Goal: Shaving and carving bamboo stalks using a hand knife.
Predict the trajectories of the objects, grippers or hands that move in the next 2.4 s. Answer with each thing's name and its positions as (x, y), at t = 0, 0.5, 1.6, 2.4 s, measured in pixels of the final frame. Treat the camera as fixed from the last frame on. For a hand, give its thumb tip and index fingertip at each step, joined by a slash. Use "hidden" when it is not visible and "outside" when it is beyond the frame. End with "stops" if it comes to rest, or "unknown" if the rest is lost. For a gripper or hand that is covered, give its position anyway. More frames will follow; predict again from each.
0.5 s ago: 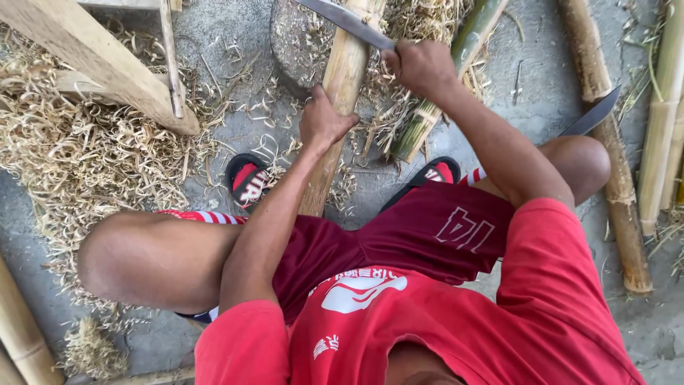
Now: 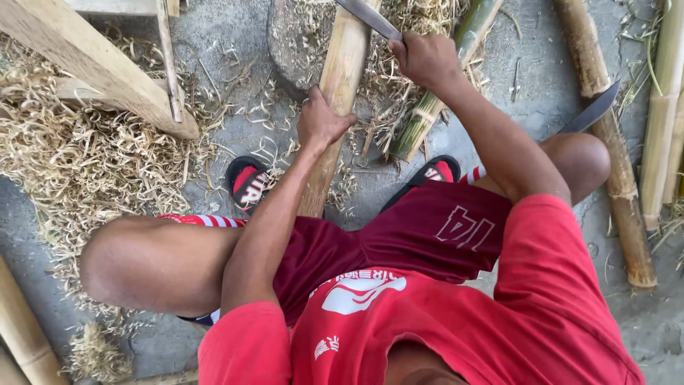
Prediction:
long-bladed metal knife: (379, 24) (375, 15) (385, 14) (366, 22)
left hand: (350, 119)/(322, 97) (351, 121)/(320, 99) (350, 120)/(321, 100) (350, 113)/(316, 85)
right hand: (382, 56)/(404, 65) (385, 48)/(406, 61) (387, 41)/(411, 52) (392, 46)/(404, 58)

